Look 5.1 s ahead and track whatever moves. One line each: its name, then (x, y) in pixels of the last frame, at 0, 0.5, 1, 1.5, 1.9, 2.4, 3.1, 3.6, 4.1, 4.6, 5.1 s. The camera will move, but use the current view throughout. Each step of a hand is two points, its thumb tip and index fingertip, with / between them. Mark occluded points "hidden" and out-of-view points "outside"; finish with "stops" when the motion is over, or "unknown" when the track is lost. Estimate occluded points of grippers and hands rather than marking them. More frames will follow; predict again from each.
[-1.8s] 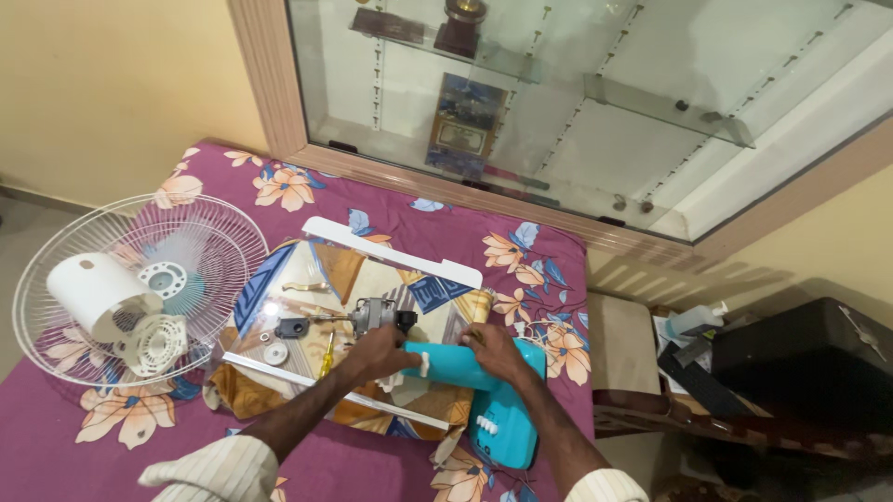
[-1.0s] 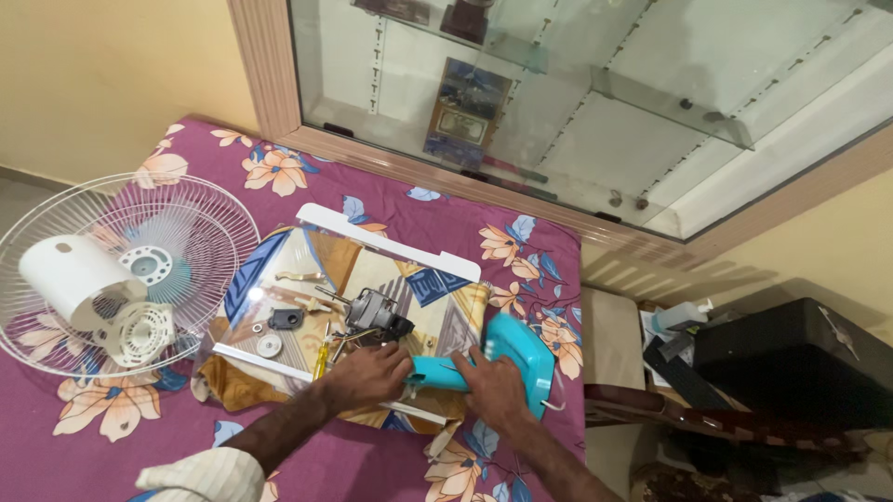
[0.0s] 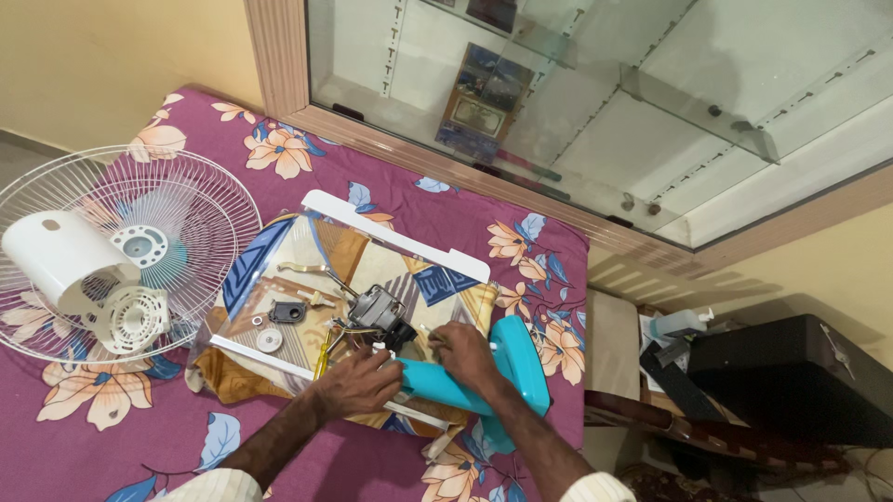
teal fan base and stand: (488, 386) (492, 389) (497, 392) (497, 390) (497, 388) (498, 384) (502, 383) (503, 382) (503, 382) (503, 382) (502, 373)
small yellow screwdriver: (433, 337) (432, 353) (436, 365) (446, 360) (442, 354) (436, 361) (440, 349) (446, 350) (443, 351) (449, 346) hidden
left hand: (393, 380)/(393, 374) (398, 388)/(398, 381) (404, 384)/(404, 377) (406, 382)/(404, 379) (406, 382)/(404, 377) (403, 376)/(405, 372) (407, 377)/(419, 366) (410, 379)/(418, 367) (410, 376)/(412, 368) (406, 374)/(409, 365) (405, 368)/(417, 355)
right hand: (432, 346)/(432, 340) (414, 364)/(409, 352) (420, 375)/(416, 364) (422, 380)/(420, 362) (422, 381)/(429, 368) (432, 370)/(415, 353) (437, 358)/(429, 347) (450, 362)/(437, 353) (453, 364)/(436, 344) (463, 361)/(441, 347) (444, 397)/(452, 352)

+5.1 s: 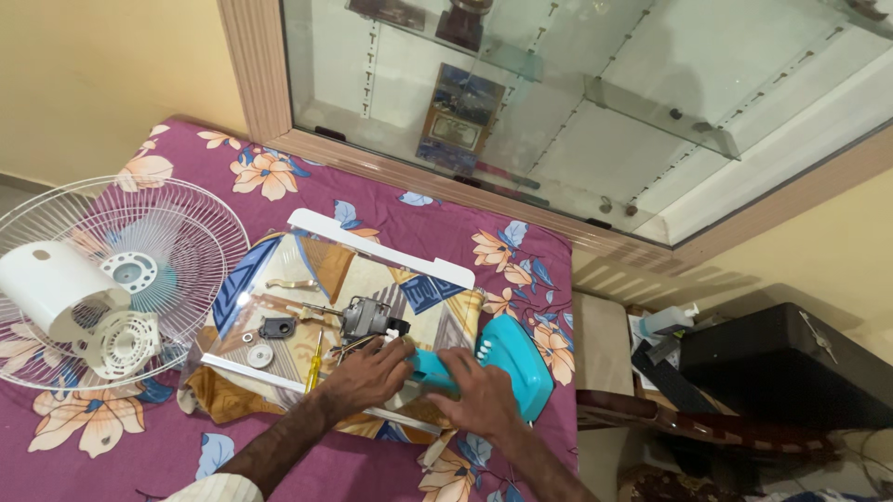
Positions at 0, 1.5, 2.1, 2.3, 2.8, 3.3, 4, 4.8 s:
small yellow screwdriver: hidden hidden (452, 345) (440, 342) (441, 343) (450, 344) (455, 342) (435, 355)
left hand: (396, 376)/(407, 362) (418, 341)/(410, 339) (416, 340)/(418, 344) (418, 342)/(419, 340) (418, 343)/(418, 341) (419, 344)/(418, 344) (415, 342)/(415, 342) (424, 393)/(416, 328)
right hand: (435, 401)/(441, 355) (454, 367)/(464, 325) (427, 345)/(447, 338) (426, 353)/(437, 331) (429, 345)/(432, 334) (435, 340)/(446, 331) (442, 341)/(439, 356) (451, 365)/(434, 352)

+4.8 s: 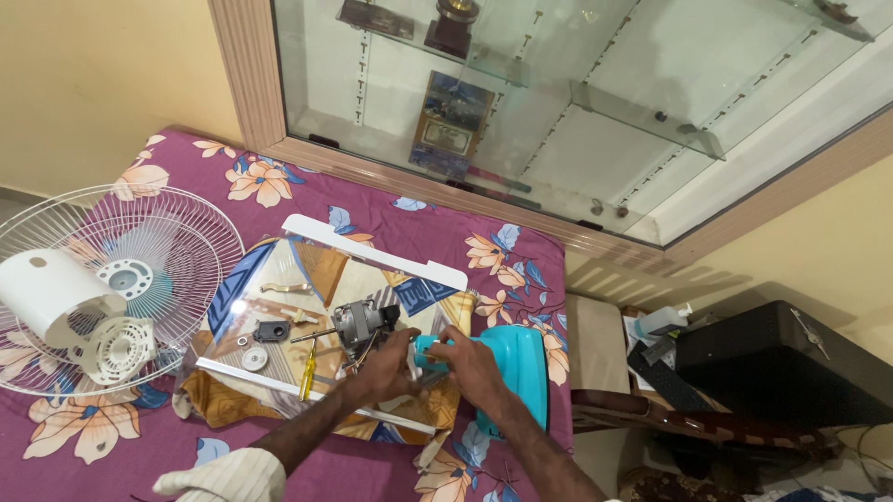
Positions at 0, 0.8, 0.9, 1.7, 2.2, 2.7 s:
small yellow screwdriver: (434, 357) (437, 356) (436, 356) (459, 346) (456, 361) (447, 358)
left hand: (423, 396)/(415, 331) (420, 372)/(413, 334) stops
right hand: (449, 367)/(432, 354) (430, 358)/(439, 337) (425, 360)/(432, 343) (440, 346)/(451, 344) (445, 362)/(448, 353) (442, 358)/(446, 361)

